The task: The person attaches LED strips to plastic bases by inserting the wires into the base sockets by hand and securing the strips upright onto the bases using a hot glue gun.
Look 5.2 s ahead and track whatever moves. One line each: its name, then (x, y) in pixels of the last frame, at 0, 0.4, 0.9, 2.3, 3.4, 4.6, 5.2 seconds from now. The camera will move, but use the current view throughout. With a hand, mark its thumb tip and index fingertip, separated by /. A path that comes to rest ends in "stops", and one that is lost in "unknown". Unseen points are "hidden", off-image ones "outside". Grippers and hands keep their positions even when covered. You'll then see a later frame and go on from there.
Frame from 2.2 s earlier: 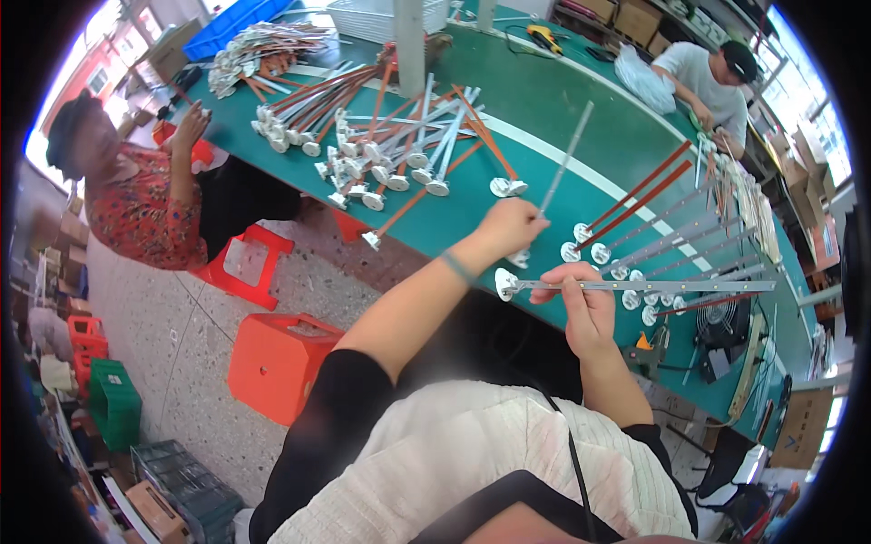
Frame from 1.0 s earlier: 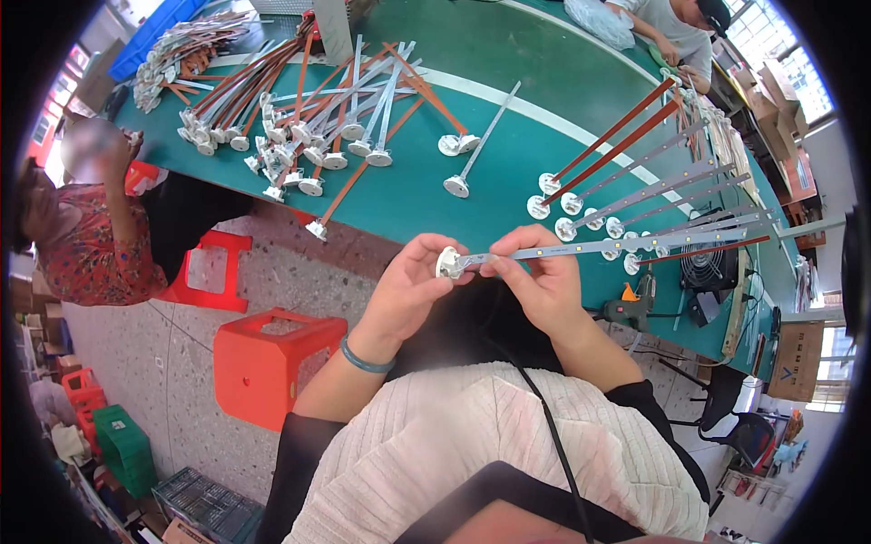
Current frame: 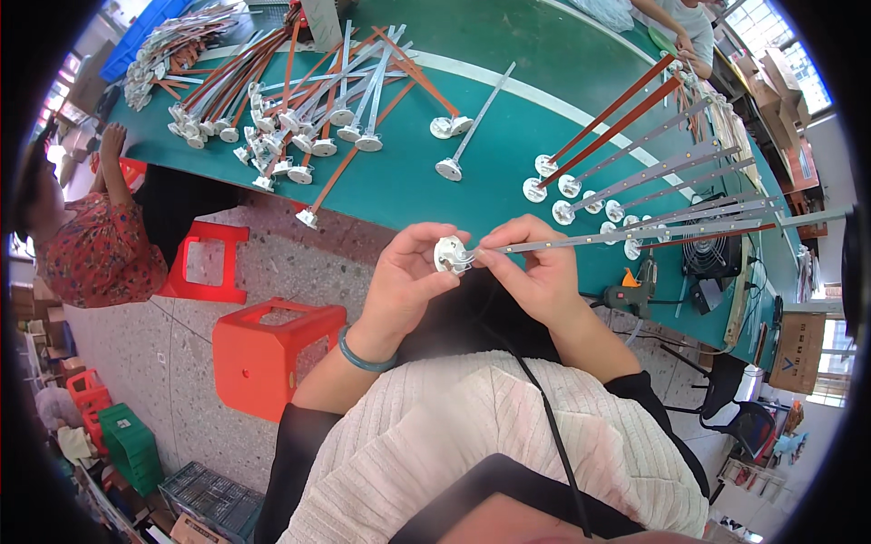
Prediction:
LED strip with white base: (599, 238) (592, 229) (597, 231) (600, 220) (391, 96) hidden hidden
LED strip with white base: (422, 80) (422, 80) (422, 80) (422, 80) (422, 80) (551, 167) (585, 230)
left hand: (455, 281)/(448, 227) (460, 284)/(446, 226) (460, 282)/(444, 224) (455, 273)/(443, 216) (340, 198)/(324, 177) (418, 263)/(415, 199) (419, 240)/(443, 213)
right hand: (484, 256)/(486, 244) (483, 249)/(481, 238) (482, 249)/(484, 248) (483, 240)/(483, 244) (417, 155)/(424, 144) (445, 215)/(444, 200) (472, 236)/(476, 224)

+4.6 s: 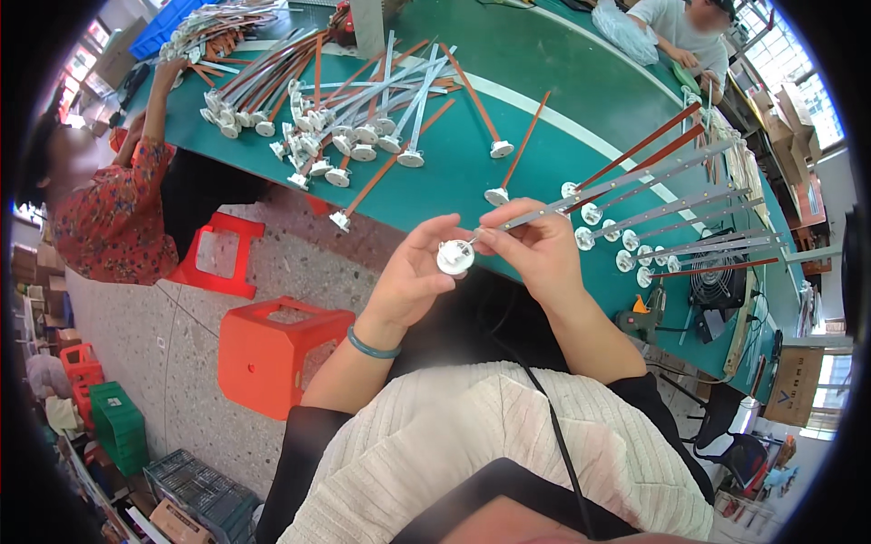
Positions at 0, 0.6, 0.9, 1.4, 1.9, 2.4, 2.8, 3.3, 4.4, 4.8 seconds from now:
LED strip with white base: (521, 150) (521, 150) (521, 150) (521, 150) (521, 150) (521, 150) (521, 150) (521, 150) (508, 142) (496, 129)
LED strip with white base: (585, 199) (610, 261) (611, 251) (607, 242) (606, 242) (617, 262) (635, 267) hidden hidden hidden
left hand: (454, 277)/(455, 216) (457, 255)/(480, 232) (464, 257)/(472, 223) (465, 266)/(476, 236) (466, 275)/(477, 235) (470, 277)/(479, 237) (471, 266)/(476, 237) (317, 157)/(324, 146) (400, 170)/(394, 148) (434, 178)/(436, 164)
right hand: (485, 234)/(485, 220) (507, 256)/(513, 246) (507, 255)/(511, 243) (509, 259)/(515, 246) (511, 259)/(521, 248) (511, 265)/(520, 257) (501, 254)/(509, 249) (829, 350)/(831, 338) (472, 154)/(491, 143) (478, 163)/(494, 156)

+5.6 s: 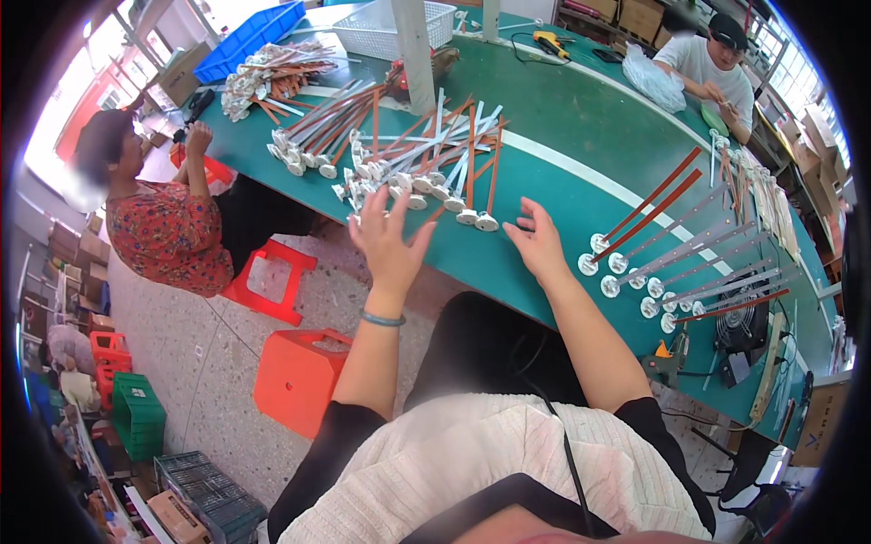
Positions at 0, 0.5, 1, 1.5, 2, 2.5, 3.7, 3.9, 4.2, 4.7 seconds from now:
LED strip with white base: (494, 173) (494, 173) (494, 173) (515, 169) (505, 175) stops
bunch of LED strips with white bases: (678, 253) (678, 253) (678, 253) (678, 253) (678, 253) (678, 253) (678, 253) (678, 253) (678, 253) (667, 238)
left hand: (430, 222)/(410, 194) (375, 150)/(355, 139) (432, 131)/(421, 125) (428, 142)/(400, 134) (553, 312)/(556, 309) (629, 362)/(646, 338) (504, 322)/(494, 323) (473, 258)/(477, 256) (600, 245)/(598, 163) (680, 244)/(684, 208)
right hand: (502, 223)/(517, 196) (487, 227)/(504, 200) (492, 229)/(504, 205) (475, 218)/(494, 186) (639, 394)/(633, 397) (639, 374)/(622, 372) (684, 381)/(686, 375) (710, 360)/(733, 344) (736, 337)/(777, 305) (684, 232)/(698, 201)

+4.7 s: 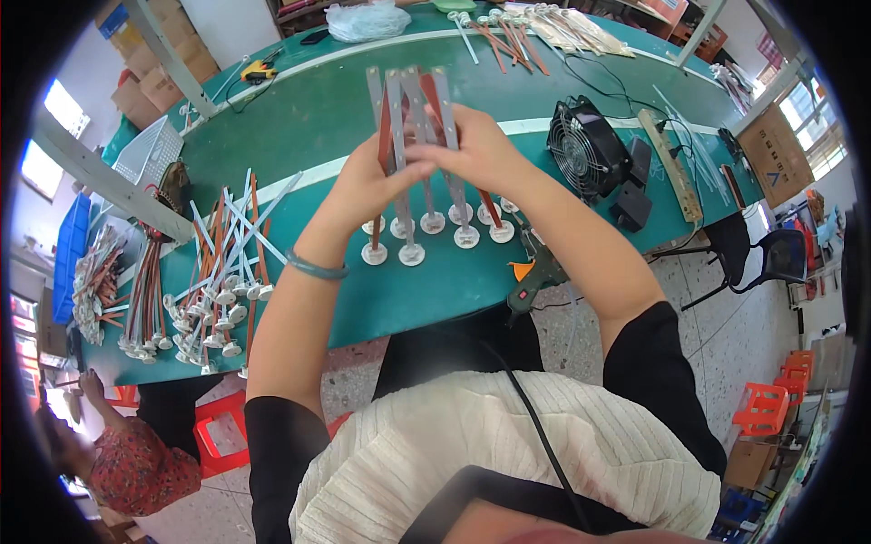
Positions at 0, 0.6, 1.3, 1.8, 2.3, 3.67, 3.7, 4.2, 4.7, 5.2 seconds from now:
bunch of LED strips with white bases: (422, 170) (435, 141) (434, 154) (435, 144) (422, 149) stops
hot glue gun: (539, 269) (539, 269) (539, 269) (539, 269) (539, 269) (539, 269) (539, 269) (539, 266) (577, 287) (772, 169)
left hand: (429, 169)/(416, 128) (410, 81)/(420, 96) (394, 117)/(378, 110) (441, 171)/(438, 160) (473, 178)/(468, 172) (388, 188)/(376, 181) (397, 192)/(384, 183) (528, 303)/(519, 270) (265, 250)/(263, 235) (203, 250)/(201, 251)
right hand: (417, 158)/(418, 110) (416, 74)/(430, 86) (493, 111)/(503, 82) (615, 174)/(650, 153) (545, 196)/(549, 179) (536, 269)/(538, 256) (539, 283)/(540, 277) (542, 291)/(527, 295) (554, 302)/(546, 293) (769, 160)/(758, 154)

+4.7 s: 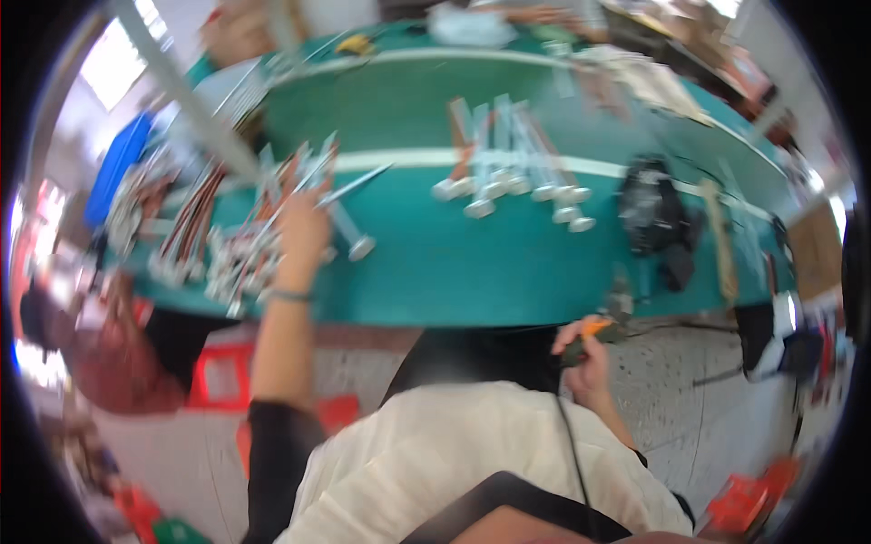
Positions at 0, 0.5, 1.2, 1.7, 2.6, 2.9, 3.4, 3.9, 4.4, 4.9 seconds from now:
hot glue gun: (606, 320) (801, 240) (516, 290) (486, 292) (484, 292) (485, 291) (487, 290) (493, 282) (484, 283) (485, 282)
LED strip with white base: hidden hidden (448, 198) (443, 208) (438, 200) (437, 200) (435, 198) (425, 185) (412, 202) (407, 197)
left hand: (315, 220)/(315, 206) (253, 204)/(250, 204) (440, 252)/(437, 247) (443, 258)/(439, 255) (443, 255)/(438, 253) (441, 254)/(437, 251) (440, 254)/(438, 251) (432, 248)/(439, 239) (427, 254)/(439, 244) (430, 255)/(437, 245)
right hand: (581, 330)/(576, 321) (799, 232)/(790, 225) (508, 318)/(503, 292) (484, 316)/(482, 304) (481, 313)/(486, 308) (482, 316)/(485, 310) (484, 313)/(486, 305) (488, 304)/(484, 292) stops

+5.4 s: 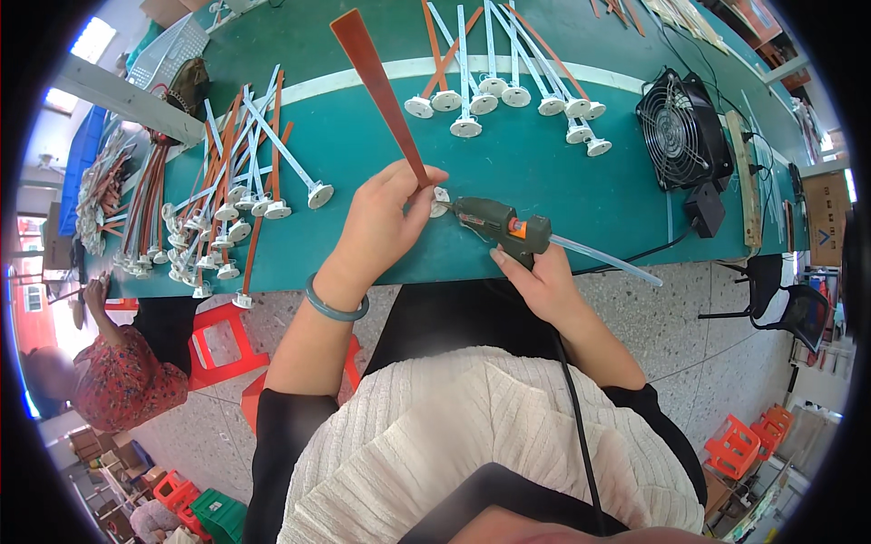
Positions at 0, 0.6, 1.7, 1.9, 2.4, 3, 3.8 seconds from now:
hot glue gun: (504, 227) (501, 230) (497, 233) (491, 237) (507, 230) (568, 201) (572, 199)
LED strip with white base: (392, 113) (390, 110) (388, 108) (387, 109) (384, 110) (353, 24) (346, 26)
left hand: (429, 189)/(440, 176) (427, 188)/(439, 174) (429, 188)/(440, 175) (429, 189)/(440, 176) (429, 189)/(438, 176) (378, 72)/(373, 70) (378, 74)/(372, 76)
right hand: (497, 256)/(498, 239) (494, 261)/(497, 247) (492, 262)/(496, 245) (489, 264)/(495, 251) (506, 261)/(509, 252) (568, 227)/(546, 214) (571, 223)/(547, 209)

